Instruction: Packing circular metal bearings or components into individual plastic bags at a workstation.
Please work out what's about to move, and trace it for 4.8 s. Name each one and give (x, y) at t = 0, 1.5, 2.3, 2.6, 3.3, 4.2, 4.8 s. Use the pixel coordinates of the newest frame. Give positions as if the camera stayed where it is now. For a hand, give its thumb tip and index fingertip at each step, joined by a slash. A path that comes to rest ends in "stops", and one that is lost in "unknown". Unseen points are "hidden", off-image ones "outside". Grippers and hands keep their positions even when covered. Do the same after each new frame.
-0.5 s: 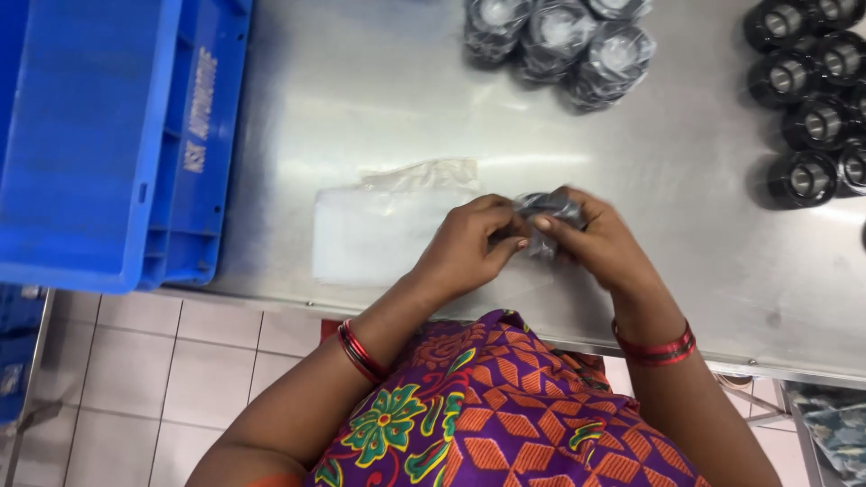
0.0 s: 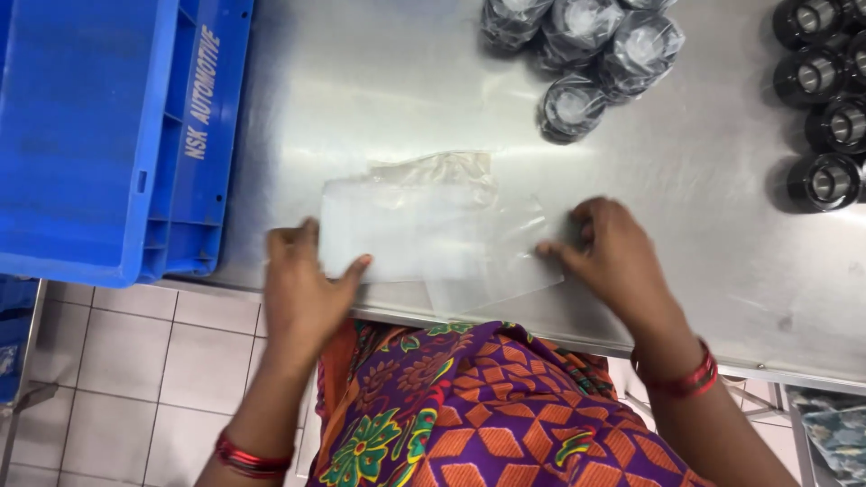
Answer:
stack of clear plastic bags: (406, 230) (554, 239) (553, 175) (521, 276) (493, 239) (442, 189) (442, 189)
black ring bearing: (827, 181) (827, 181) (827, 181) (827, 181) (809, 207) (682, 191) (568, 253)
left hand: (369, 259)/(311, 218) (540, 165)/(549, 186) (553, 141)/(565, 166) (512, 158)/(524, 175) (500, 206)/(478, 197) (541, 261)/(542, 248) (545, 242)/(544, 236)
right hand: (543, 245)/(581, 208) (590, 180)/(582, 180) (552, 179)/(551, 200) (537, 194)/(535, 194) (775, 205)/outside (636, 215)/(723, 167) (582, 253)/(591, 216)

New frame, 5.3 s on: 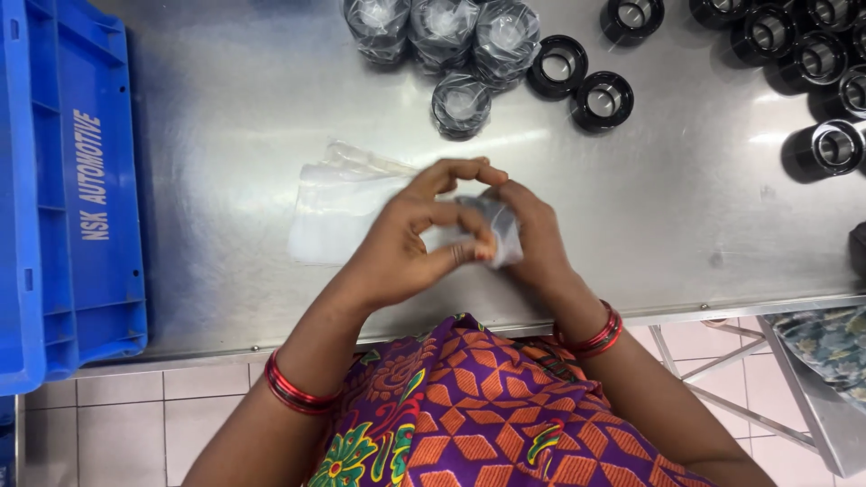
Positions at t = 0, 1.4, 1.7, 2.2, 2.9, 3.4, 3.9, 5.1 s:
black ring bearing: (487, 227) (469, 103) (469, 103) (469, 103) (469, 103) hidden hidden hidden
black ring bearing: (602, 100) (541, 226) (522, 217) (496, 224) (486, 210) (462, 99) (475, 103) (475, 103)
black ring bearing: (556, 66) (556, 66) (556, 66) (556, 66) (556, 66) (556, 66) (545, 140) (439, 214)
clear plastic bag: (495, 233) (469, 103) (469, 103) (469, 103) (469, 103) hidden hidden hidden
clear plastic bag: hidden (470, 211) (466, 216) (475, 219) (486, 223) (462, 99) (475, 103) (475, 103)
clear plastic bag: hidden hidden hidden hidden hidden (453, 227) (449, 226) (473, 224)
left hand: (489, 250)/(487, 238) (468, 228)/(469, 220) (474, 245)/(471, 229) (477, 221)/(480, 211) (464, 234)/(464, 225) (455, 230)/(460, 215) (457, 220)/(455, 217) (459, 221)/(459, 214)
right hand: (472, 239)/(483, 195) (546, 258)/(526, 189) (532, 243)/(514, 184) (509, 227)/(516, 186) (490, 224)/(480, 205) (492, 122)/(486, 98) (538, 183)/(538, 120) (443, 227)/(445, 183)

